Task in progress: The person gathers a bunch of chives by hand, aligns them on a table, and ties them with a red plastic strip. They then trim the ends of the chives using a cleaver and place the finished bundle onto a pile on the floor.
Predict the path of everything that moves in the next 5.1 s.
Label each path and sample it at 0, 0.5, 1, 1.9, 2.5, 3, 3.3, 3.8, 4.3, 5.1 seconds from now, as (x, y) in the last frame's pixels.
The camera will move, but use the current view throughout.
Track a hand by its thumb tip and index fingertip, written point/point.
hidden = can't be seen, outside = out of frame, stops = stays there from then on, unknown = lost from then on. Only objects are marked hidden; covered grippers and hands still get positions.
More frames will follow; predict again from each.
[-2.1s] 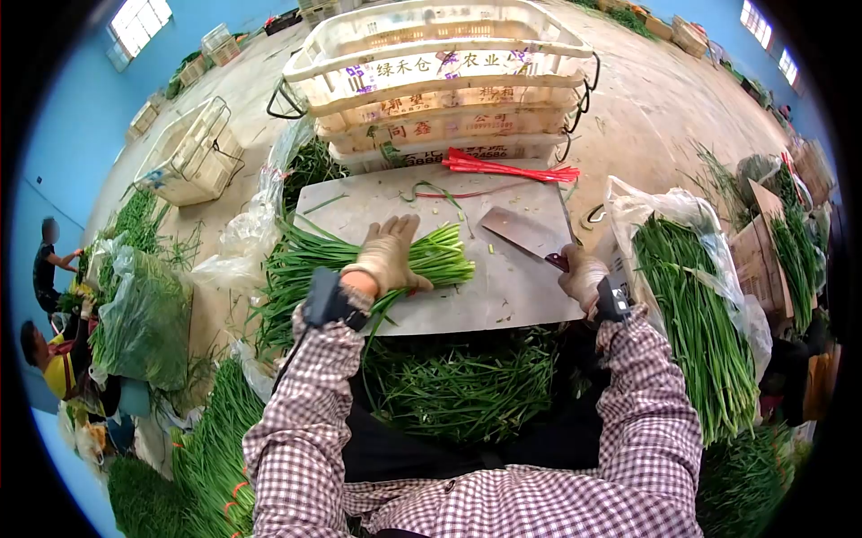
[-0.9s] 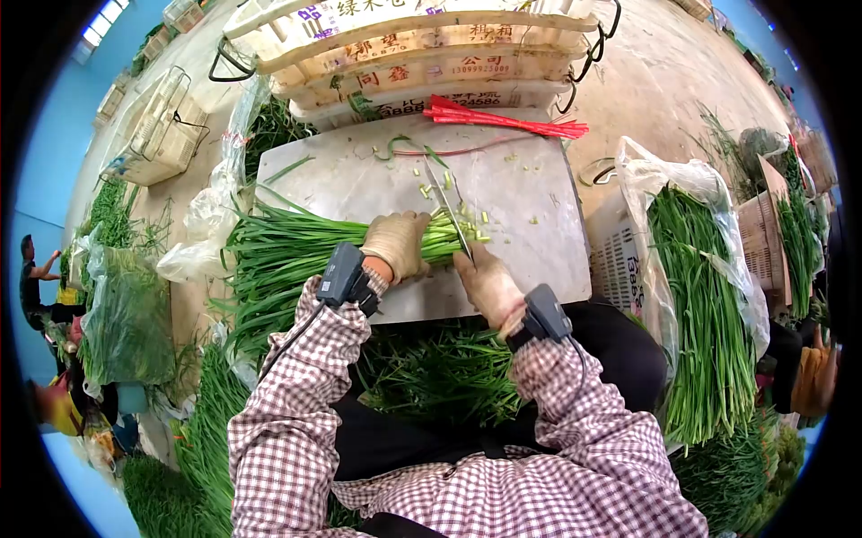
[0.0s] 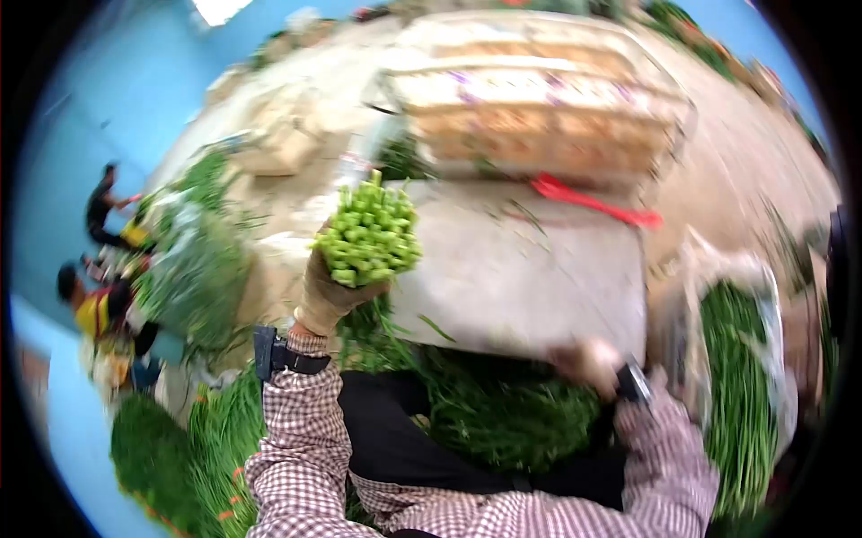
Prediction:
tied chive bundle: (368, 249) (227, 300) (213, 462) outside hidden hidden hidden hidden hidden hidden
white plastic crate liner bag: (727, 309) (727, 309) (727, 309) (727, 309) (727, 309) (731, 306) (735, 336) stops
left hand: (386, 288)/(361, 230) (208, 305)/(186, 285) (177, 496)/(170, 474) outside (649, 359)/(663, 344) (690, 405)/(701, 397) (697, 391)/(708, 378) (730, 434)/(724, 424) (739, 421)/(731, 422) (745, 426)/(740, 419)
right hand: (560, 363)/(553, 345) (590, 309)/(596, 294) (580, 268)/(587, 236) (628, 266)/(628, 237) (796, 376)/(804, 358) (790, 328)/(791, 324) unknown

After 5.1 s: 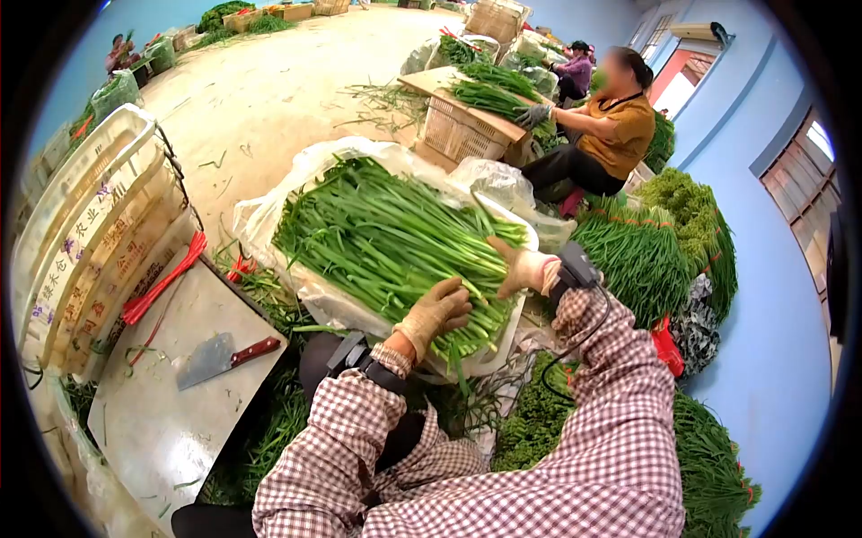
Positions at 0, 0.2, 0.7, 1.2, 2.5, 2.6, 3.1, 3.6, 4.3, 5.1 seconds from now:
cleaver with red-brown handle: (220, 359) (220, 359) (220, 359) (220, 359) (220, 359) (220, 359) hidden hidden (201, 332) (206, 330)
bunch of long green chives: (424, 235) (425, 227) (411, 249) (437, 222) (441, 245) (435, 226) (411, 159) hidden (163, 414) (157, 431)
left hand: (463, 291)/(460, 283) (441, 290)/(431, 274) (463, 269)/(443, 211) (464, 227)/(447, 195) (474, 264)/(471, 216) (466, 244)/(457, 205) (451, 159)/(421, 122) unknown
right hand: (499, 298)/(490, 239) (505, 266)/(484, 225) (445, 276)/(457, 263) (535, 194)/(475, 213) (451, 249)/(420, 219) (454, 230)/(446, 202) (438, 304)/(465, 259) (372, 289)/(383, 259) (221, 337)/(213, 325) (161, 443)/(163, 439)

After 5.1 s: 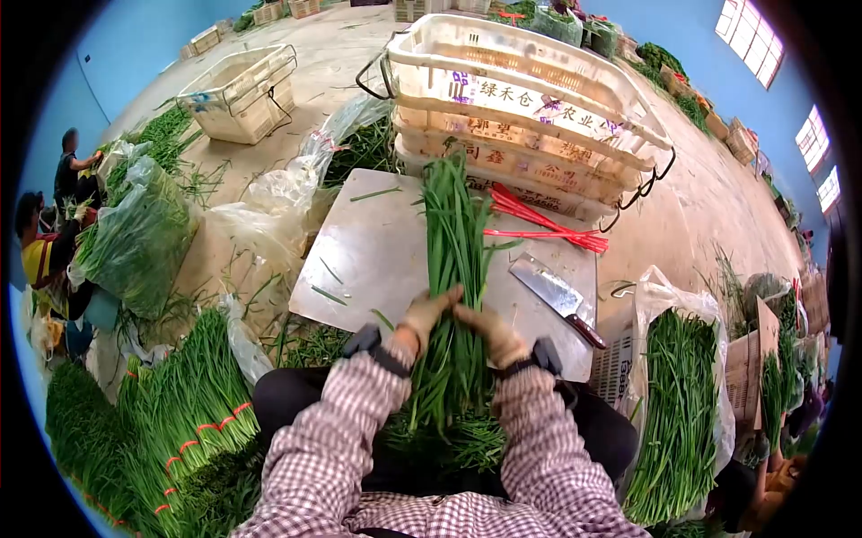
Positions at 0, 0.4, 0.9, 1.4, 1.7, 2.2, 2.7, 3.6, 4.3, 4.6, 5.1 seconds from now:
bunch of long green chives: (453, 289) (518, 251) (515, 243) (421, 216) (303, 224) (285, 215) (253, 255) (259, 321) (205, 401) (216, 402) (204, 435)
left hand: (456, 289)/(453, 291) (519, 327)/(506, 265) (530, 297)/(525, 250) (492, 227)/(440, 192) (288, 166)/(280, 162) (179, 179)/(206, 170) (168, 224)/(186, 217) (177, 285)/(195, 279) (124, 396)/(113, 367) (136, 398)/(128, 365) (134, 436)/(156, 433)
right hand: (460, 309)/(449, 300) (492, 350)/(505, 297) (491, 316)/(496, 263) (480, 329)/(506, 315) (468, 410)/(478, 392) (394, 332)/(390, 315) (406, 381)/(429, 352) (509, 339)/(504, 335) (494, 440)/(491, 418) (420, 436)/(386, 419) (428, 470)/(441, 457)

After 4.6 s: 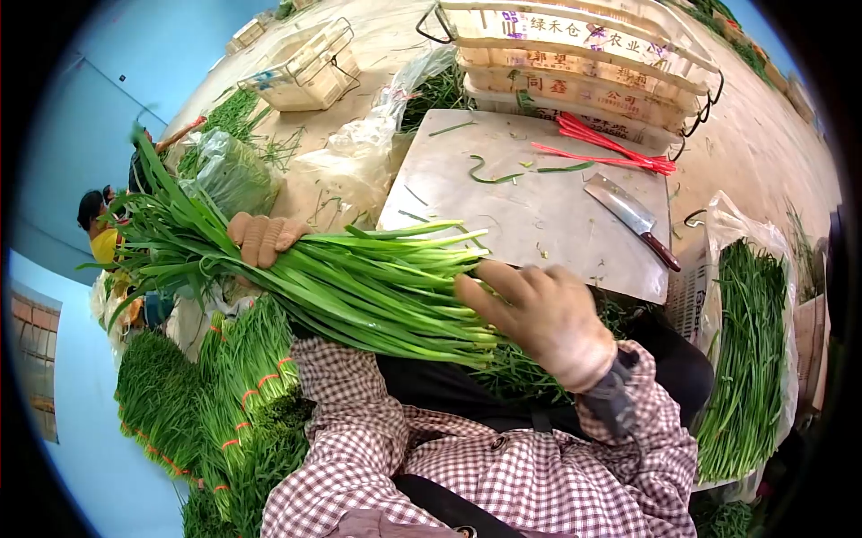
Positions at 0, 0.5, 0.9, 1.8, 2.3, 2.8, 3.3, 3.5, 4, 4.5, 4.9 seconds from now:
bunch of long green chives: (317, 276) (303, 295) (304, 305) (331, 248) (343, 240) (361, 241) (360, 242) (351, 245) (347, 239) (318, 196) (333, 241)
left hand: (236, 276)/(232, 246) (229, 301)/(254, 293) (204, 270)/(201, 280) (256, 244)/(273, 228) (269, 237)/(285, 223) (290, 223)/(304, 217) (293, 221)/(306, 214) (285, 230)/(301, 223) (268, 236)/(287, 224) (255, 238)/(273, 221) (269, 235)/(287, 218)
right hand: (509, 304)/(478, 279) (514, 359)/(527, 344) (541, 328)/(544, 305) (538, 329)/(532, 297) (481, 247)/(488, 204) (587, 283)/(599, 279) (474, 245)/(466, 206) (546, 222)/(542, 210) (542, 266)/(540, 260) (402, 273)/(410, 236) (450, 279)/(448, 253)

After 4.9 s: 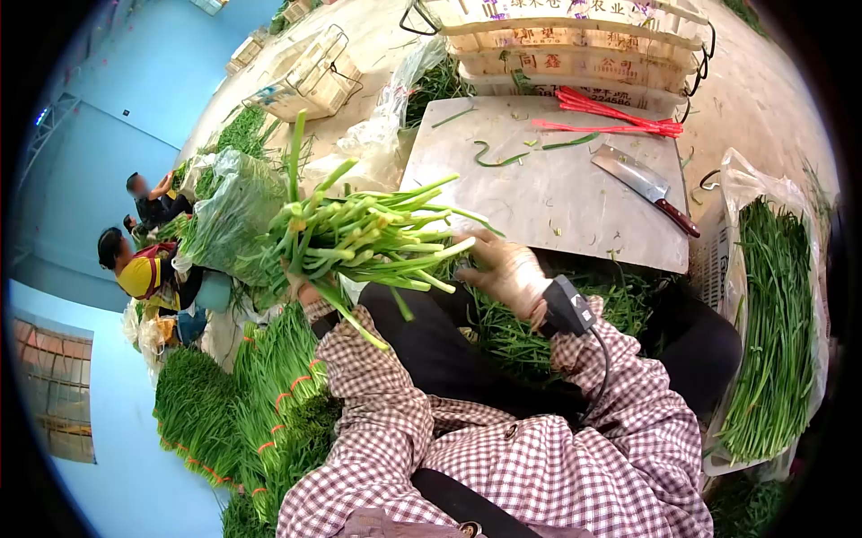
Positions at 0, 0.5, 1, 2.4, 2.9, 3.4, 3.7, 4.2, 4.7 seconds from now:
bunch of long green chives: (343, 242) (359, 259) (352, 280) (340, 204) (316, 179) (341, 203) (518, 160) (582, 171) (572, 175)
left hand: (282, 244)/(297, 225) (268, 252)/(275, 231) (262, 245)/(264, 227) (288, 174)/(296, 161) (307, 191)/(314, 180) (313, 188)/(326, 182) (506, 109)/(517, 118) (533, 170)/(520, 175) (590, 197)/(578, 207)
right hand: (458, 267)/(454, 242) (504, 315)/(492, 289) (497, 285)/(489, 271) (552, 173)/(561, 145) (449, 129)/(456, 106) (541, 318)/(524, 299) (646, 214)/(629, 210) (622, 199)/(624, 202) (576, 212)/(576, 210)

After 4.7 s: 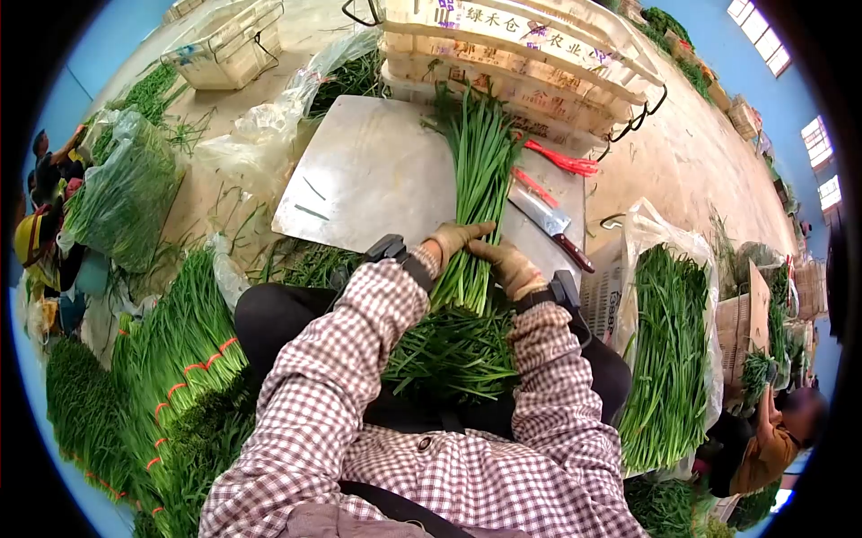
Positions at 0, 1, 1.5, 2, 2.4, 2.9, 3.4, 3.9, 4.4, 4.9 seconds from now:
bunch of long green chives: (475, 202) (498, 115) (413, 167) (386, 177) (380, 194) (307, 170) (292, 172) (349, 180) (339, 183) (346, 191)
single red plastic strip: (536, 187) (536, 187) (536, 187) (536, 187) (536, 187) (480, 164) (421, 144) (410, 178) (418, 163) (418, 163)
left hand: (491, 226)/(473, 231) (520, 180)/(507, 144) (445, 180)/(459, 180) (392, 196)/(428, 196) (406, 222)/(418, 216) (328, 195)/(333, 179) (273, 176)/(292, 156) (368, 170)/(371, 172) (373, 164)/(376, 170) (395, 201)/(366, 162)
right hand: (474, 241)/(473, 237) (488, 194)/(489, 151) (436, 214)/(460, 207) (424, 265)/(461, 206) (403, 278)/(425, 222) (488, 138)/(494, 135) (430, 113)/(429, 117) (413, 160)/(413, 162) (426, 215)/(410, 158) (433, 208)/(420, 177)

